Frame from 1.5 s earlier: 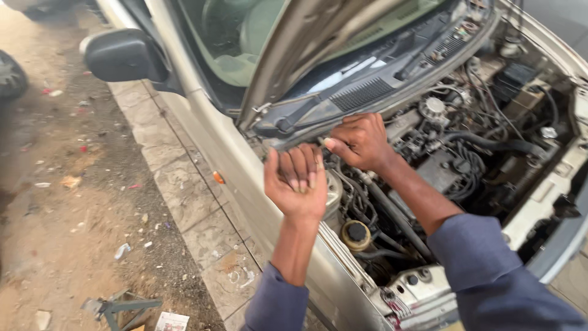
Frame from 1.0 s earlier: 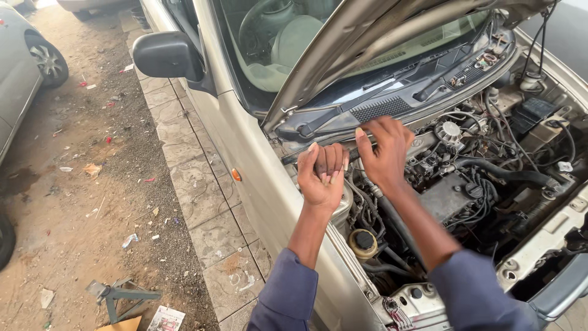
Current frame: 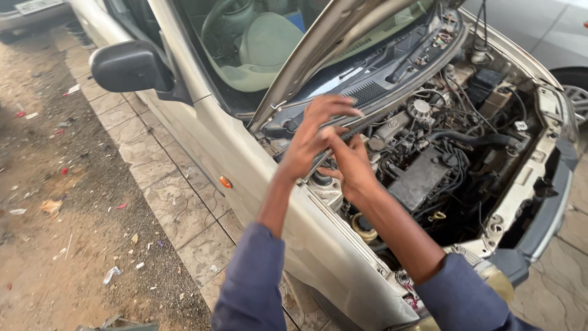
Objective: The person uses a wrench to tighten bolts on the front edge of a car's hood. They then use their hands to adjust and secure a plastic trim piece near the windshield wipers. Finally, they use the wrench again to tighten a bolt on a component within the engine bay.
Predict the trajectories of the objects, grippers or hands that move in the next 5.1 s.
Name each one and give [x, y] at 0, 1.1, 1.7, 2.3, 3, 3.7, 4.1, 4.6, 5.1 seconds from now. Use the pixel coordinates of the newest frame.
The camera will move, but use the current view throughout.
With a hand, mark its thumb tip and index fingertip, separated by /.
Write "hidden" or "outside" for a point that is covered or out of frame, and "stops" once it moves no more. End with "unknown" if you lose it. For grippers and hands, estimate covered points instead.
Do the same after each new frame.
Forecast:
dark metal T-handle socket wrench: [319, 161] [316, 155] [308, 136] [305, 130] [311, 133] [308, 155] [307, 159] [307, 140] [307, 121]
left hand: [330, 131]/[356, 115] [354, 122]/[362, 125] [314, 100]/[299, 113] [302, 130]/[288, 147] [304, 138]/[309, 156] [403, 209]/[404, 205] [393, 118]/[379, 119] [347, 150]/[355, 152] [319, 99]/[316, 102]
right hand: [330, 133]/[337, 127] [318, 126]/[328, 114] [316, 145]/[311, 136] [314, 122]/[308, 103] [321, 102]/[312, 102] [310, 126]/[276, 109] [312, 132]/[290, 119] [298, 150]/[294, 142] [289, 185]/[303, 175]

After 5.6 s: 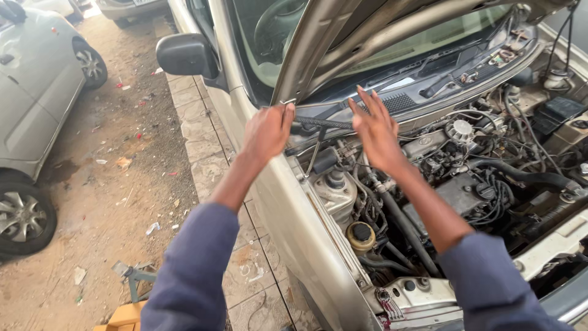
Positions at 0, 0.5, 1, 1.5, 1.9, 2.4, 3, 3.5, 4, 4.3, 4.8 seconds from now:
dark metal T-handle socket wrench: [323, 126] [319, 159] [350, 132] [343, 130] [340, 135] [337, 140] [344, 139] [344, 144] [338, 144] [323, 145] [328, 151]
left hand: [292, 105]/[288, 122] [383, 170]/[382, 160] [396, 141]/[404, 145] [281, 111]/[293, 97] [336, 119]/[334, 113] [349, 172]/[341, 175] [392, 151]/[407, 161] [254, 132]/[262, 130] [341, 132]/[339, 125] [305, 144]/[295, 146] [365, 129]/[385, 139]
right hand: [354, 119]/[348, 101] [267, 124]/[270, 127] [323, 189]/[295, 171] [325, 179]/[298, 184] [328, 167]/[308, 162] [319, 103]/[299, 99] [294, 184]/[269, 185] [289, 197]/[283, 194] [338, 176]/[309, 178] [355, 126]/[339, 113] [281, 173]/[276, 174]

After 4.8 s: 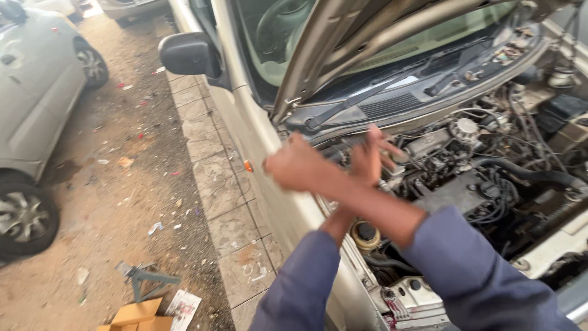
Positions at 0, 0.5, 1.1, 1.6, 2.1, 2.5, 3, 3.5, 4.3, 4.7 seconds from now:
dark metal T-handle socket wrench: [333, 150] [353, 134] [336, 149] [332, 142] [331, 147] [340, 133] [325, 137] [332, 143] [340, 128] [332, 137]
left hand: [370, 128]/[389, 138] [413, 201]/[414, 197] [349, 135]/[356, 119] [317, 156]/[308, 161] [356, 109]/[374, 109] [386, 210]/[392, 200] [321, 120]/[327, 106] [330, 174]/[327, 175] [353, 235]/[358, 236] [299, 117]/[332, 101]
right hand: [285, 173]/[280, 173] [333, 182]/[302, 184] [319, 193]/[294, 197] [344, 103]/[328, 83] [285, 190]/[295, 189] [328, 184]/[306, 174] [318, 175]/[290, 167] [319, 102]/[309, 104] [317, 173]/[290, 170] [307, 190]/[284, 185]

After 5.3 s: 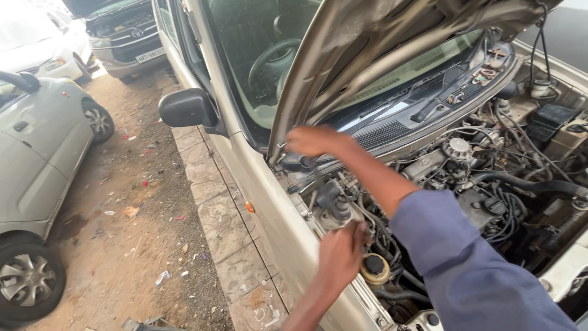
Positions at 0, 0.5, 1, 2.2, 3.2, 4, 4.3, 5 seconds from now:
dark metal T-handle socket wrench: [318, 179] [350, 182] [341, 184] [326, 179] [331, 163] [315, 178] [318, 202] [327, 188]
left hand: [358, 229]/[359, 229] [315, 268]/[327, 259] [355, 197]/[362, 191] [327, 207]/[316, 213] [296, 242]/[308, 224] [305, 208]/[301, 211] [352, 180]/[365, 194] [284, 249]/[289, 214]
right hand: [286, 149]/[289, 150] [320, 155]/[305, 160] [301, 165]/[281, 164] [319, 134]/[312, 123] [295, 226]/[277, 213] [320, 144]/[305, 141] [282, 190]/[267, 192] [280, 245]/[283, 243]

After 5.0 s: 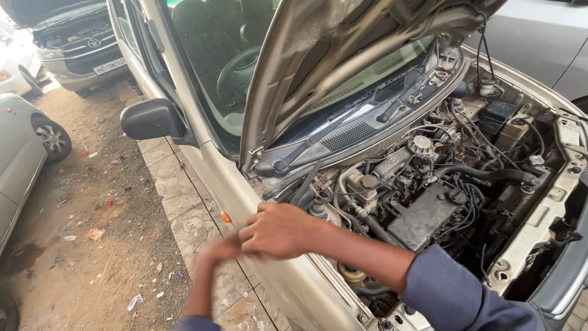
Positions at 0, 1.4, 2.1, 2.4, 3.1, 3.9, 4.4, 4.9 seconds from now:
dark metal T-handle socket wrench: [300, 191] [296, 201] [302, 157] [290, 160] [296, 166] [303, 174] [287, 178] [287, 208]
left hand: [263, 256]/[266, 220] [338, 198]/[342, 213] [257, 182]/[258, 161] [287, 171]/[291, 151] [340, 192]/[337, 184] [308, 162]/[321, 149] [271, 198]/[265, 195] [313, 270]/[332, 257]
right hand: [258, 253]/[260, 250] [251, 167]/[257, 171] [282, 212]/[267, 210] [289, 208]/[266, 205] [253, 184]/[248, 184] [268, 231]/[253, 227] [308, 151]/[294, 150] [258, 193]/[255, 187]

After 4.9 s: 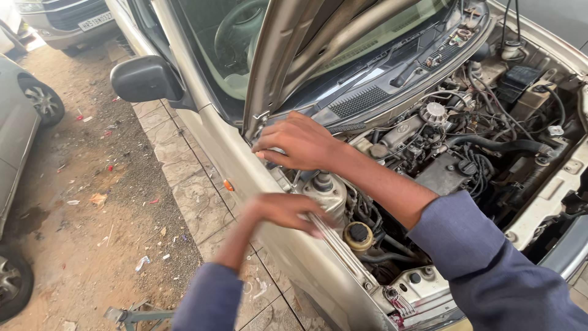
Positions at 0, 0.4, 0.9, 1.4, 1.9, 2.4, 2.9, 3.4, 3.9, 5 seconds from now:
dark metal T-handle socket wrench: [294, 177] [314, 133] [322, 138] [313, 155] [302, 176] [298, 177] [293, 178] [323, 158] [295, 181] [332, 148]
left hand: [320, 239]/[338, 226] [291, 121]/[303, 106] [319, 133]/[339, 119] [291, 187]/[292, 185] [283, 148]/[278, 137] [265, 135]/[281, 131] [288, 114]/[299, 114] [299, 197]/[314, 192] [313, 132]/[320, 103] [280, 159]/[283, 142]
right hand: [263, 161]/[260, 154] [257, 189]/[234, 182] [291, 189]/[279, 181] [336, 108]/[323, 107] [261, 145]/[253, 138] [255, 180]/[240, 175] [288, 174]/[267, 152] [284, 112]/[284, 115] [249, 162]/[238, 147] [308, 108]/[292, 102]

